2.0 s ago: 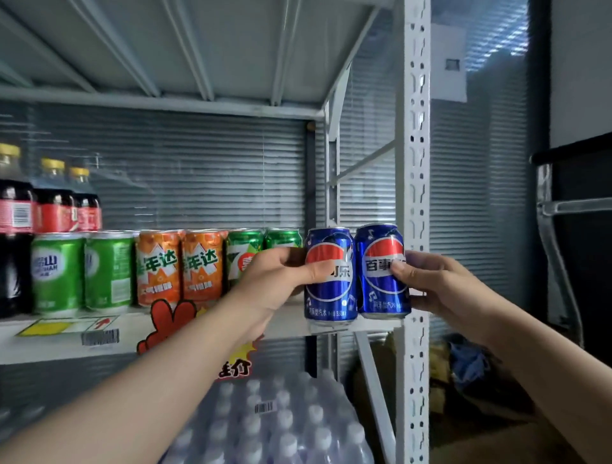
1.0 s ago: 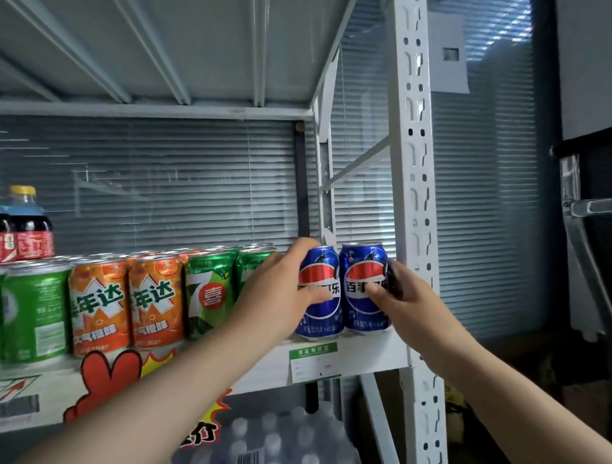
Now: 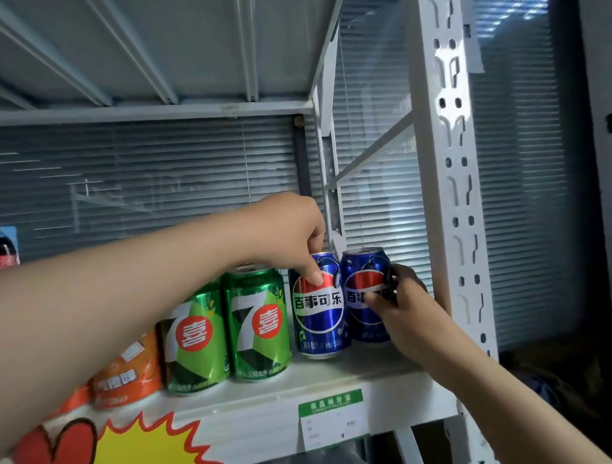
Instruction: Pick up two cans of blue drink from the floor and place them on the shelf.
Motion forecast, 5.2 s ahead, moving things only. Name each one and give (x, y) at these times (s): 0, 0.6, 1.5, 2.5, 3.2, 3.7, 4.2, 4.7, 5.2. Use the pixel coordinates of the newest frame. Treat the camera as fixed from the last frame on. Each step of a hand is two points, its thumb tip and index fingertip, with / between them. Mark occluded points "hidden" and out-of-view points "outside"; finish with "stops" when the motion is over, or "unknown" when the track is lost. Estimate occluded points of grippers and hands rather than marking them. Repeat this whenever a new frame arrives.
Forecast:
blue Pepsi can: (320, 305) (306, 291) (302, 283) stops
blue Pepsi can: (368, 296) (346, 286) (338, 275) stops
left hand: (325, 281)/(312, 260) (309, 276)/(306, 248) (301, 271)/(299, 251) (300, 223)/(288, 222) (257, 222)/(254, 193) outside outside outside outside
right hand: (366, 288)/(369, 278) (350, 278)/(342, 269) (342, 273)/(330, 266) (366, 248)/(362, 244) (300, 247)/(278, 244) outside outside outside outside

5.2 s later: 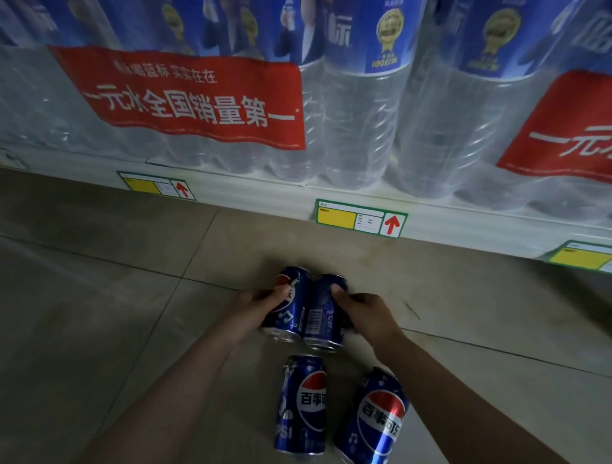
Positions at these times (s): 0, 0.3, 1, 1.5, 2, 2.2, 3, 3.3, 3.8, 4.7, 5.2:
blue Pepsi can: (325, 312) (332, 310) (476, 212) hidden hidden hidden hidden hidden hidden hidden hidden
right hand: (330, 286)/(332, 307) (329, 287)/(330, 299) (500, 152)/(416, 168) unknown

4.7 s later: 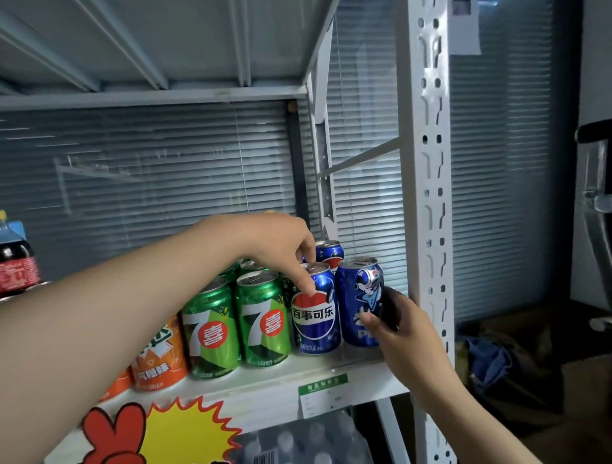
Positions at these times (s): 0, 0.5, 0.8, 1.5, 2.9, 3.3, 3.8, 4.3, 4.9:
blue Pepsi can: (315, 309) (307, 294) (302, 290) stops
blue Pepsi can: (361, 301) (346, 285) (339, 283) stops
left hand: (319, 293)/(316, 264) (313, 277)/(300, 260) (309, 272)/(294, 255) (309, 273)/(295, 257) (308, 273)/(294, 255) (310, 274)/(294, 254) (305, 229)/(289, 235) (263, 216)/(263, 227) outside
right hand: (360, 311)/(364, 294) (343, 293)/(356, 278) (338, 293)/(351, 278) (345, 291)/(363, 263) (332, 301)/(353, 277) (336, 293)/(360, 268) (350, 263)/(360, 256) (308, 243)/(300, 246) outside

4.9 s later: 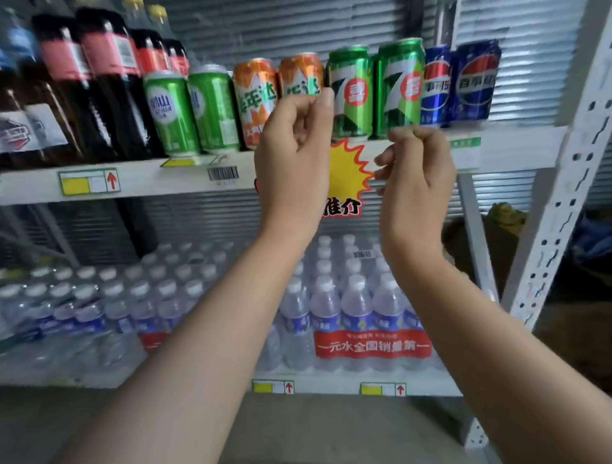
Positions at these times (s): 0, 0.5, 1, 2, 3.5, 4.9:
blue Pepsi can: hidden outside outside outside (384, 174) (501, 18)
blue Pepsi can: hidden outside outside outside (460, 162) outside
left hand: (326, 93)/(332, 119) (265, 335)/(270, 343) outside outside (377, 149)/(385, 150) (501, 37)/(493, 28)
right hand: (404, 135)/(389, 140) (304, 341)/(297, 350) (299, 461)/outside outside (465, 132)/(445, 129) (554, 1)/outside

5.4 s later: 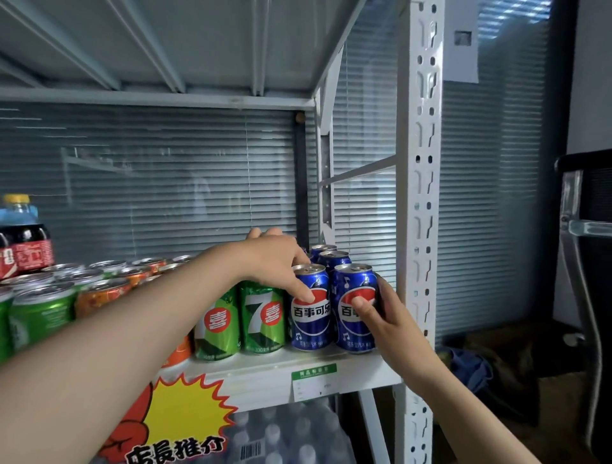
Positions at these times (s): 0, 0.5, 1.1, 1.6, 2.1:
left hand: (320, 296)/(315, 275) (317, 297)/(308, 269) (311, 297)/(304, 264) (313, 297)/(305, 266) (314, 300)/(306, 260)
right hand: (354, 297)/(353, 275) (344, 306)/(350, 291) (340, 304)/(359, 285) (340, 303)/(357, 292) (341, 308)/(360, 294)

